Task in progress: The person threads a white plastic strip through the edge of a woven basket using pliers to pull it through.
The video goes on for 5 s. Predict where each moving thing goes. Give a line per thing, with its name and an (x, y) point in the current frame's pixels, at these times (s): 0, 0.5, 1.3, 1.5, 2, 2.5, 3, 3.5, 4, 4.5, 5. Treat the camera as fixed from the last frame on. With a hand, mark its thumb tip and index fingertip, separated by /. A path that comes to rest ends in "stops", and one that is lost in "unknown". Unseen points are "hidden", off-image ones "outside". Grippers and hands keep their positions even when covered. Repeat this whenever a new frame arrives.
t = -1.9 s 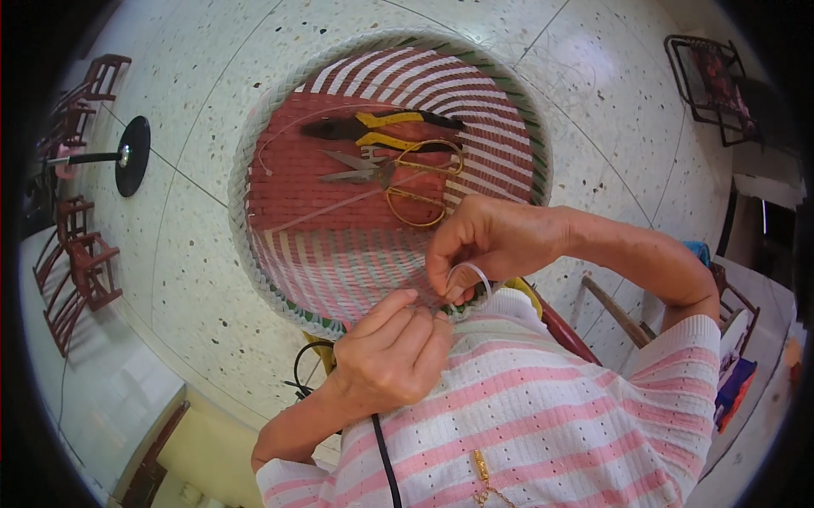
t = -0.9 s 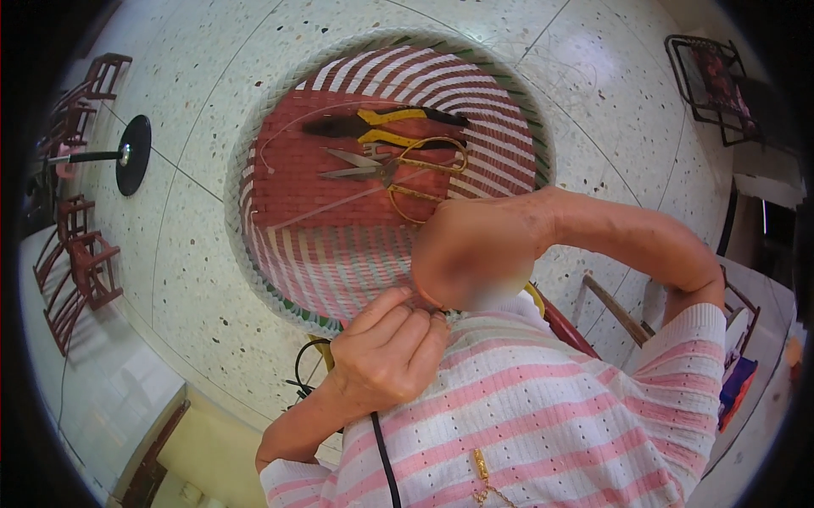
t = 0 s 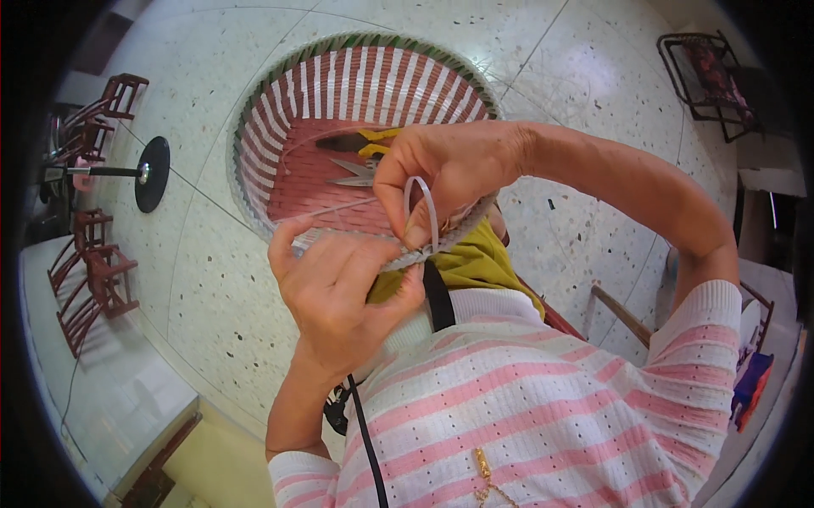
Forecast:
red and white woven basket: (365, 150) (349, 173) (359, 177) (359, 177) (365, 176) (367, 176) (367, 175) (366, 175) (362, 176) stops
white plastic strip: (422, 185) (392, 197) (418, 203) (417, 209) (421, 203) (420, 203) (408, 212) (402, 210) (391, 216) stops
left hand: (403, 268)/(391, 259) (376, 286)/(357, 280) (393, 285)/(369, 281) (394, 287)/(369, 282) (402, 282)/(383, 269) (400, 283)/(382, 273) (398, 287)/(378, 277) (395, 290)/(375, 276) (392, 293)/(370, 279) (384, 288)/(369, 281) (387, 288)/(365, 285)
right hand: (411, 253)/(411, 241) (390, 264)/(380, 254) (404, 268)/(403, 256) (403, 277)/(397, 265) (406, 272)/(401, 261) (411, 270)/(402, 262) (406, 277)/(391, 273) (400, 267)/(390, 266) (391, 276)/(379, 272) (395, 279)/(381, 273) (398, 277)/(387, 268)

